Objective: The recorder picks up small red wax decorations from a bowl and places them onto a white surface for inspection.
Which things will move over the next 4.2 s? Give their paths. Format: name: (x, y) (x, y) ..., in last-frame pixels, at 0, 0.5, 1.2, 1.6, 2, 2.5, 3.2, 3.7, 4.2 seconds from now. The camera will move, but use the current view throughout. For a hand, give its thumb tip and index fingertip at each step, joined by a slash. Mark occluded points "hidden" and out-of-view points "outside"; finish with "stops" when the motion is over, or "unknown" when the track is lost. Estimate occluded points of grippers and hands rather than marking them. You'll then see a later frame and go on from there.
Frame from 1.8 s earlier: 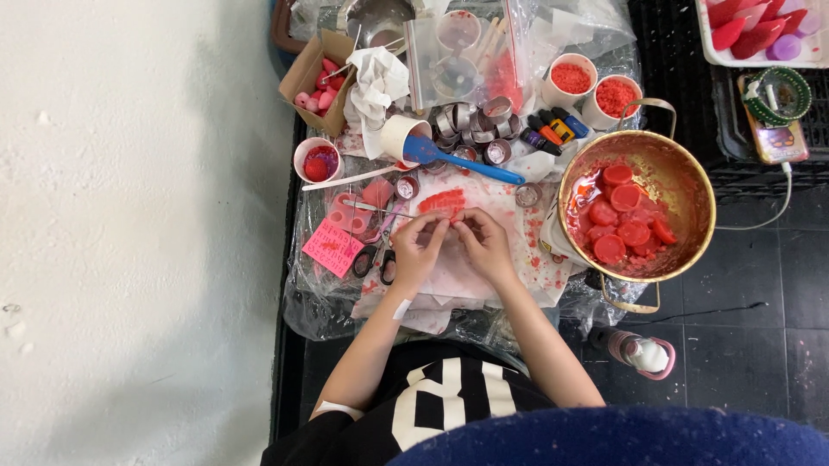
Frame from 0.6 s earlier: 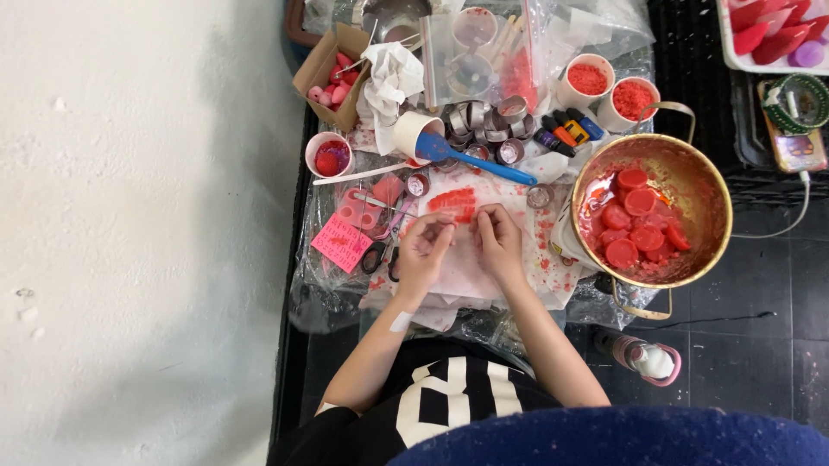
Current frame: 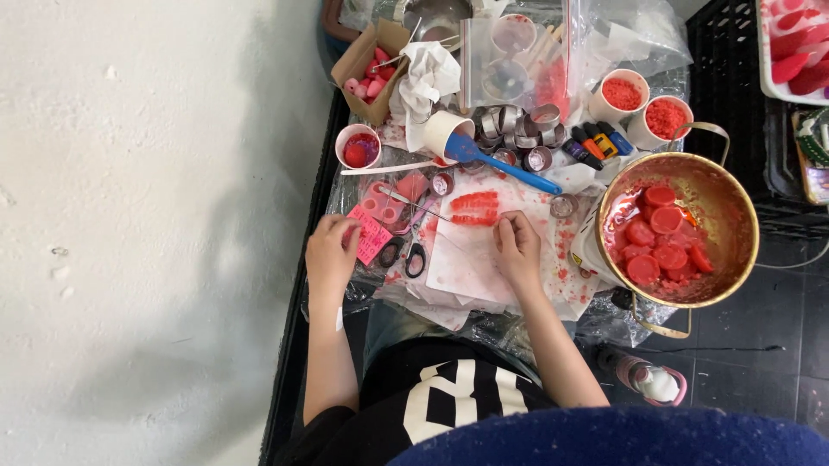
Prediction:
thin red wax sheet: (474, 208) (478, 210) (492, 222) (474, 208) (497, 218) (499, 222) (496, 219) (503, 228) hidden
left hand: (358, 228)/(356, 223) (462, 243)/(463, 231) (499, 241)/(491, 226) (479, 219)/(464, 222) (480, 239)/(480, 222) (534, 221)/(534, 210) (473, 238)/(476, 223) (523, 215)/(522, 205) (566, 207)/(585, 189)
right hand: (500, 220)/(496, 223) (509, 230)/(507, 217) (573, 232)/(579, 225) (490, 233)/(495, 217) (515, 225)/(519, 215) (512, 228)/(520, 215) (516, 227)/(525, 217) (511, 230)/(523, 214) (507, 235)/(515, 218)

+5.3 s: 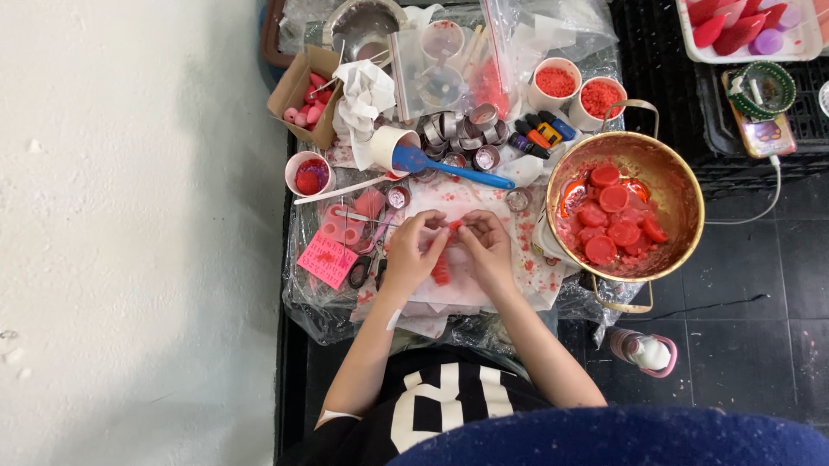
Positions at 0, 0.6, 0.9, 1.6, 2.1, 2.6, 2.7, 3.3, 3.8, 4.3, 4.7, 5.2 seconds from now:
right hand: (462, 230)/(467, 217) (457, 231)/(455, 222) stops

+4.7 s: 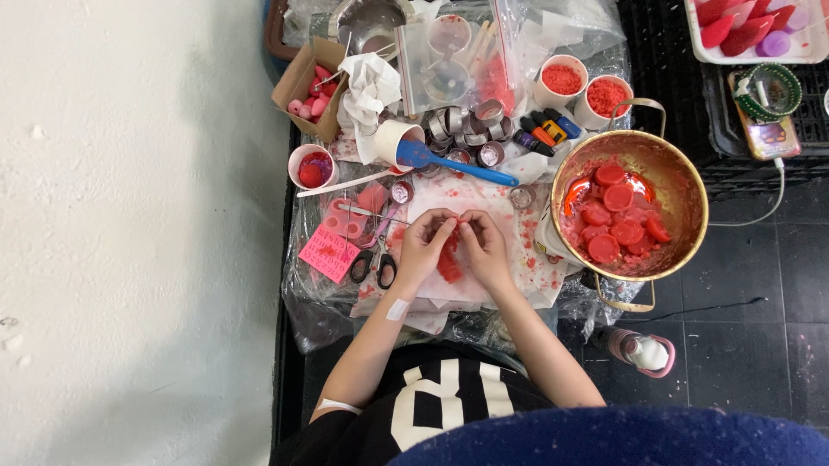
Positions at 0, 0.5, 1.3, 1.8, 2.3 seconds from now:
left hand: (451, 223)/(453, 216) (455, 223)/(456, 218) (582, 199)/(589, 188) (455, 221)/(457, 207) (455, 222)/(457, 217)

